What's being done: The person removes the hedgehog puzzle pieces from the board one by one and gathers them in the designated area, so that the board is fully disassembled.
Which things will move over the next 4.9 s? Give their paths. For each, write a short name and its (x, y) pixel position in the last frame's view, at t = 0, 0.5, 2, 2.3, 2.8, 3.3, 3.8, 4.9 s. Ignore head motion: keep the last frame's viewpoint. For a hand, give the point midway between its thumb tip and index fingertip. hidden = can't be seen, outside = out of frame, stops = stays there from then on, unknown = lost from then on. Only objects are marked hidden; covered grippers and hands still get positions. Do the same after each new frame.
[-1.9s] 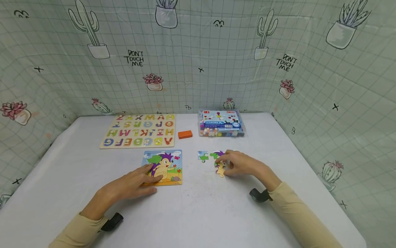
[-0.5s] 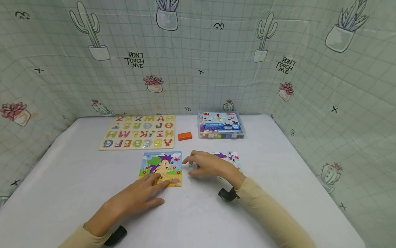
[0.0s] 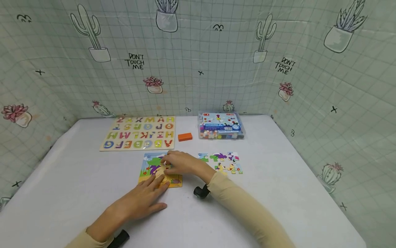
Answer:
purple and green puzzle piece with red flower: (147, 171) (148, 170) (149, 170) (149, 169) (157, 166) (187, 167) (204, 171) (204, 172)
right hand: (165, 167) (157, 167) (156, 167) (156, 167) (165, 163) (191, 164) (208, 168) (209, 169)

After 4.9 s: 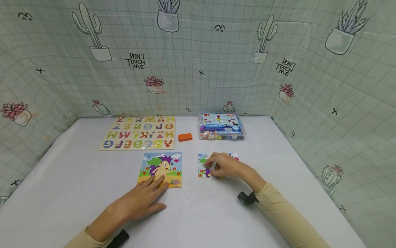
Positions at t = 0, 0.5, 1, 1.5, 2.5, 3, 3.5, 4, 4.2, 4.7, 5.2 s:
yellow corner puzzle piece with gray rock: (174, 182) (174, 182) (174, 182) (174, 181) (178, 179) (210, 174) (236, 180) (241, 183) stops
right hand: (208, 169) (195, 170) (175, 176) (172, 179) (180, 177) (211, 173) (235, 180) (240, 184) (239, 184) (239, 184) (227, 177)

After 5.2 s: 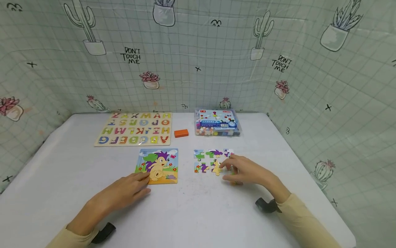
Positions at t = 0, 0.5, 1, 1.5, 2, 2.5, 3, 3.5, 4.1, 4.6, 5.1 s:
hedgehog belly puzzle piece: (157, 177) (157, 177) (157, 177) (155, 177) (155, 175) (155, 175) (163, 176) (198, 175) (217, 179) stops
right hand: (222, 173) (191, 170) (164, 172) (155, 174) (155, 175) (155, 175) (165, 176) (199, 175) (217, 179) (218, 180) (211, 176)

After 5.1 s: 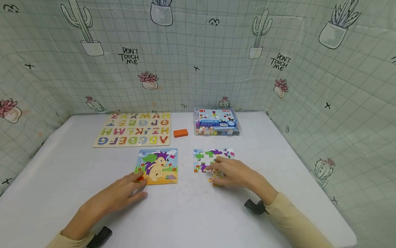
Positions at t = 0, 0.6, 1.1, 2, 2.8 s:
yellow corner puzzle piece with red mushroom: (142, 178) (142, 178) (142, 178) (146, 178) (155, 177)
right hand: (211, 175) (176, 174) (152, 176) (147, 176) (158, 177)

